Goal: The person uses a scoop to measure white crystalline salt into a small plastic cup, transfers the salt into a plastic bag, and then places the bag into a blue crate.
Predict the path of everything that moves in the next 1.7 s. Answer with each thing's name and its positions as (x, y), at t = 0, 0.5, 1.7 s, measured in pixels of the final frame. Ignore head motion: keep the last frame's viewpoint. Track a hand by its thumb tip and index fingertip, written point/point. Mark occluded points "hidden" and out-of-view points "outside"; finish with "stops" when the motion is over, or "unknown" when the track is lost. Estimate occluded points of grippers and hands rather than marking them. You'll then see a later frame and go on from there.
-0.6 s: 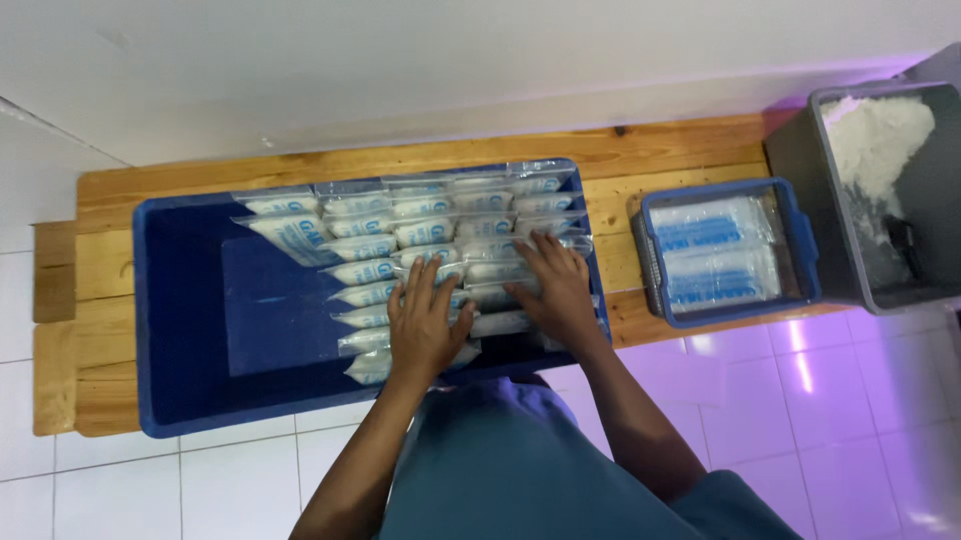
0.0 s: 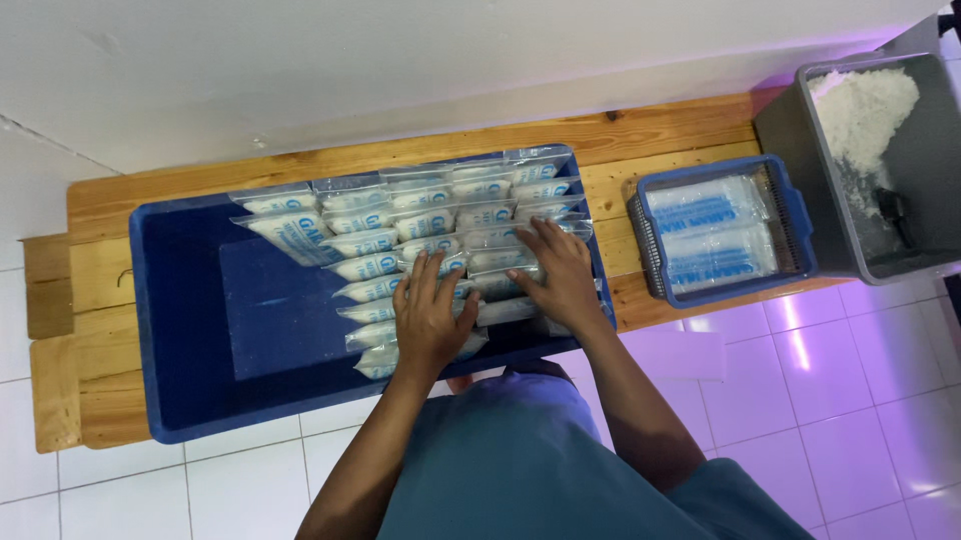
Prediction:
right hand: (509, 283)/(518, 240) (509, 284)/(518, 240) (537, 269)/(534, 231)

